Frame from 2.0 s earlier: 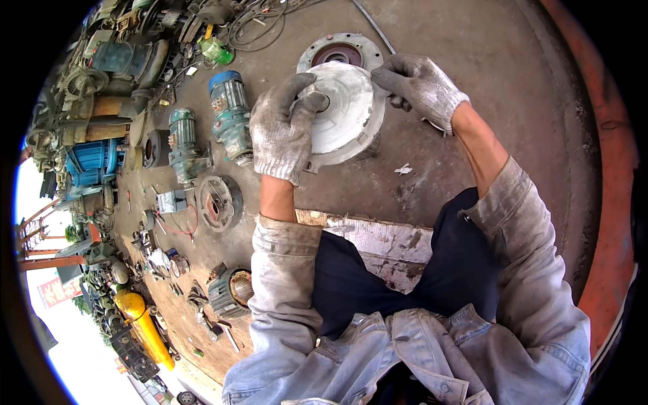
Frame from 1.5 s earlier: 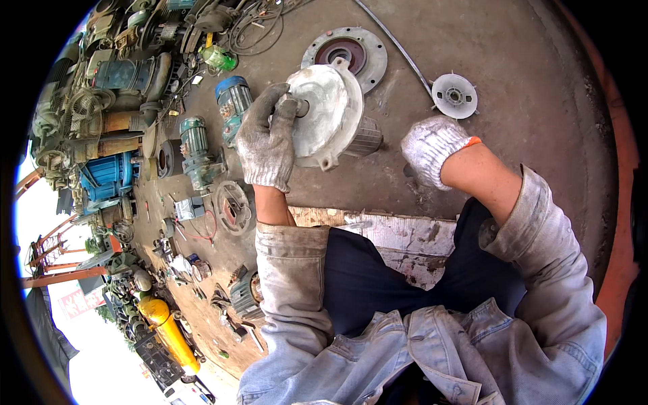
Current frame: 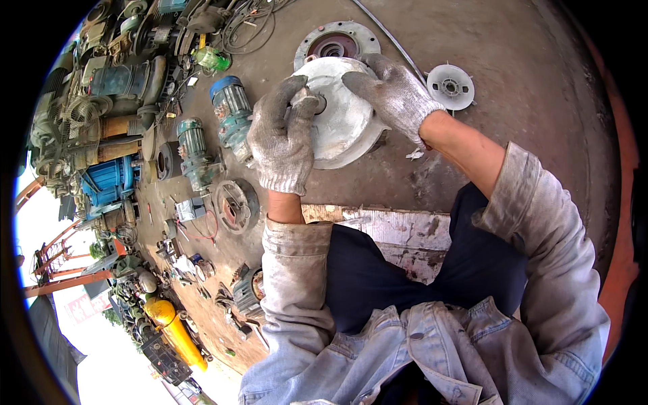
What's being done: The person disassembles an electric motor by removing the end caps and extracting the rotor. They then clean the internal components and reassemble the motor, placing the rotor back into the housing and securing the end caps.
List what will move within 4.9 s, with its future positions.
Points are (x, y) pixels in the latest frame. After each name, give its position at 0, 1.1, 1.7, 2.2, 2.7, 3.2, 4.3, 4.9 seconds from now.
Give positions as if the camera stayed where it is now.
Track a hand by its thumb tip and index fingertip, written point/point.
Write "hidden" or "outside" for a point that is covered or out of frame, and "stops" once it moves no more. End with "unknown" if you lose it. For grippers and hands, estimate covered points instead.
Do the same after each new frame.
grey motor end cap with red interior: (334, 113) (264, 136) (248, 178) (251, 184) (254, 184) (256, 184) (390, 191) (394, 158)
steel rotor with shaft and bearings: (376, 140) (323, 136) (302, 173) (304, 176) (305, 176) (307, 175) (441, 210) (396, 161)
left hand: (312, 98)/(301, 84) (231, 134)/(227, 131) (229, 198)/(215, 184) (217, 200)/(209, 188) (224, 200)/(221, 183) (240, 200)/(221, 186) (380, 177)/(381, 174) (372, 134)/(365, 138)
right hand: (346, 77)/(360, 76) (276, 172)/(281, 158) (284, 215)/(281, 206) (291, 225)/(285, 219) (291, 234)/(284, 224) (293, 234)/(287, 226) (486, 241)/(490, 228) (467, 173)/(456, 162)

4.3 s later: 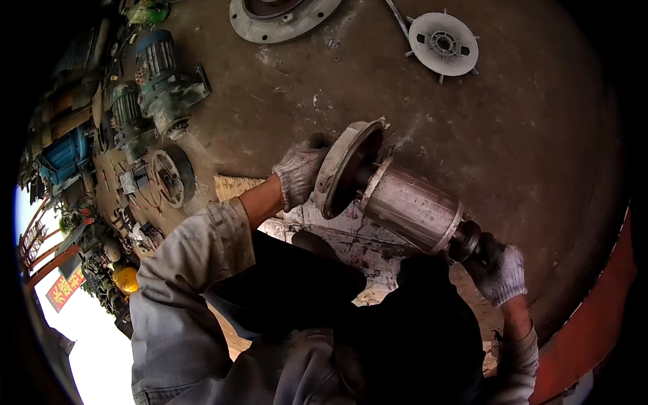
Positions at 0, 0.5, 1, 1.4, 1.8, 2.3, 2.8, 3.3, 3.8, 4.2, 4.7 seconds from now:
grey motor end cap with red interior: (346, 167) (357, 125) (380, 109) (384, 154) (383, 136) (387, 123) (386, 122) (382, 117) (306, 118) (293, 125) (293, 125)
steel rotor with shaft and bearings: (411, 207) (337, 155) (307, 155) (318, 215) (343, 212) (393, 135) (495, 133) (486, 145) (477, 147) (483, 150) (485, 154)
left hand: (334, 149)/(338, 142) (327, 90)/(323, 93) (370, 131)/(367, 138) (361, 159)/(358, 161) (352, 145)/(344, 135) (358, 133)/(348, 127) (352, 128)/(344, 125) (345, 116)/(333, 109) (274, 117)/(266, 113) (289, 147)/(289, 136) (300, 145)/(297, 139)
right hand: (462, 257)/(471, 240) (463, 223)/(446, 205) (339, 185)/(373, 145) (364, 237)/(397, 239) outside (516, 87)/(519, 136) (564, 146)/(555, 147) (525, 197)/(536, 185) (522, 164)/(523, 151) (523, 166)/(525, 149) (519, 171)/(524, 153)

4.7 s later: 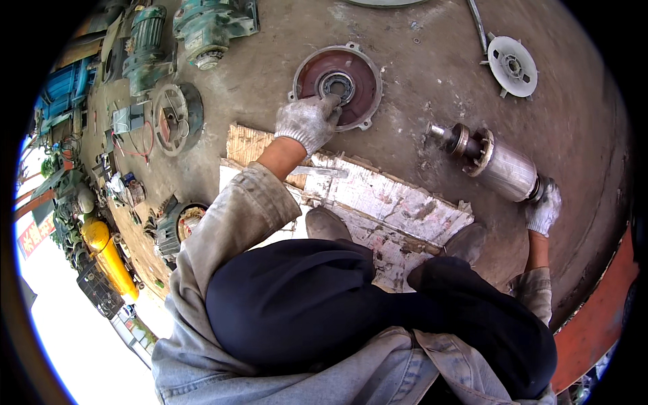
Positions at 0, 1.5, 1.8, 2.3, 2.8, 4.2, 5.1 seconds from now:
grey motor end cap with red interior: (336, 88) (378, 78) (375, 84) (381, 89) (387, 95) (376, 93) (366, 88)
steel rotor with shaft and bearings: (503, 168) (506, 171) (507, 170) (507, 183) (495, 207) (493, 201) (493, 201)
left hand: (338, 111)/(334, 105) (366, 85)/(346, 71) (360, 92)/(347, 76) (360, 107)/(348, 93) (369, 119)/(357, 103) (357, 116)/(342, 104) (346, 108)/(323, 89)
right hand: (531, 190)/(539, 175) (532, 190)/(540, 176) (534, 194)/(539, 173) (453, 187)/(448, 149) (429, 203)/(427, 173) (392, 131)/(380, 115) (393, 128)/(383, 108)

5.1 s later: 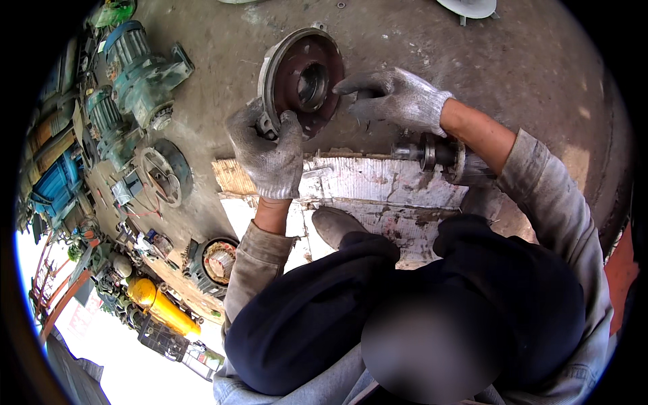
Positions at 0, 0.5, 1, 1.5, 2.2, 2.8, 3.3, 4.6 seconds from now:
grey motor end cap with red interior: (304, 83) (310, 78) (285, 72) (291, 79) stops
steel rotor with shaft and bearings: (476, 164) (476, 164) (476, 164) (487, 169) (473, 171) (478, 167) (478, 170) (429, 150)
left hand: (293, 113)/(262, 105) (302, 118)/(276, 107) (250, 87)/(235, 78) (409, 159)/(403, 137) (408, 149)/(405, 129) (424, 165)/(433, 123) (425, 164)/(434, 128) (341, 158)/(335, 138)
right hand: (353, 109)/(336, 91) (329, 98)/(312, 97) (441, 124)/(437, 101) (432, 174)/(428, 141) (453, 77)/(455, 66) (482, 158)/(482, 132) (478, 151)/(479, 130) (492, 141)/(482, 117)

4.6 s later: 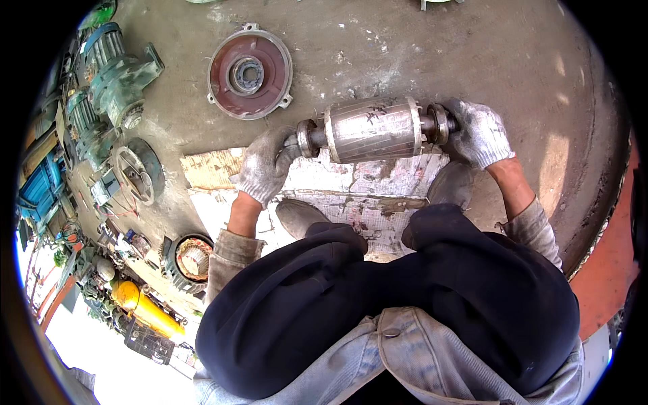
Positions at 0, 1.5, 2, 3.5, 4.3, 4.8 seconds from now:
grey motor end cap with red interior: (249, 74) (249, 74) (249, 74) (252, 73) (279, 28) (253, 42)
left hand: (297, 149)/(292, 130) (311, 143)/(298, 118) (293, 126)/(282, 117) (227, 97)/(218, 100) (273, 40)/(242, 24) (225, 33)/(200, 30)
right hand: (458, 127)/(447, 103) (435, 145)/(433, 111) (435, 144)/(433, 110) (433, 146)/(431, 109) (371, 75)/(353, 55) (320, 46)/(319, 26)

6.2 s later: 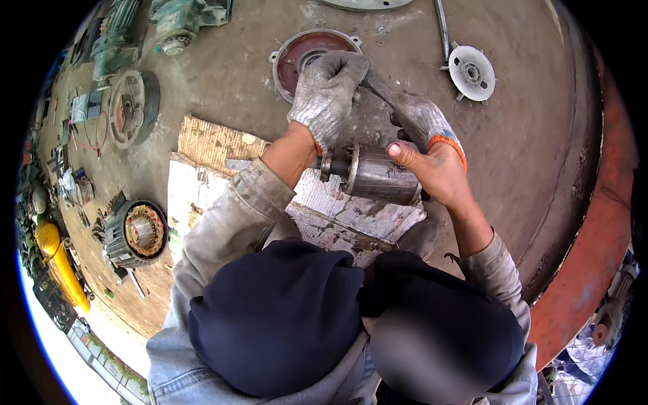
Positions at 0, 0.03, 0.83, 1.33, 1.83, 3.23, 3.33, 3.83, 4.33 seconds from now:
grey motor end cap with red interior: (312, 63) (312, 63) (367, 56) (373, 73) (370, 76) (364, 79) stops
left hand: (357, 65)/(356, 64) (357, 63)/(356, 62) (358, 65)/(339, 40) (361, 91)/(345, 70) (359, 99)/(343, 76) (354, 102)/(335, 78) (355, 103)/(336, 78) (355, 105)/(334, 82) (355, 111)/(329, 83)
right hand: (385, 143)/(395, 132) (385, 138)/(398, 129) (373, 87)/(384, 99) (361, 94)/(364, 102) (363, 99)/(363, 105) (358, 97)/(361, 104) (357, 97)/(357, 103) (357, 100)/(354, 103) (361, 100)/(357, 103)

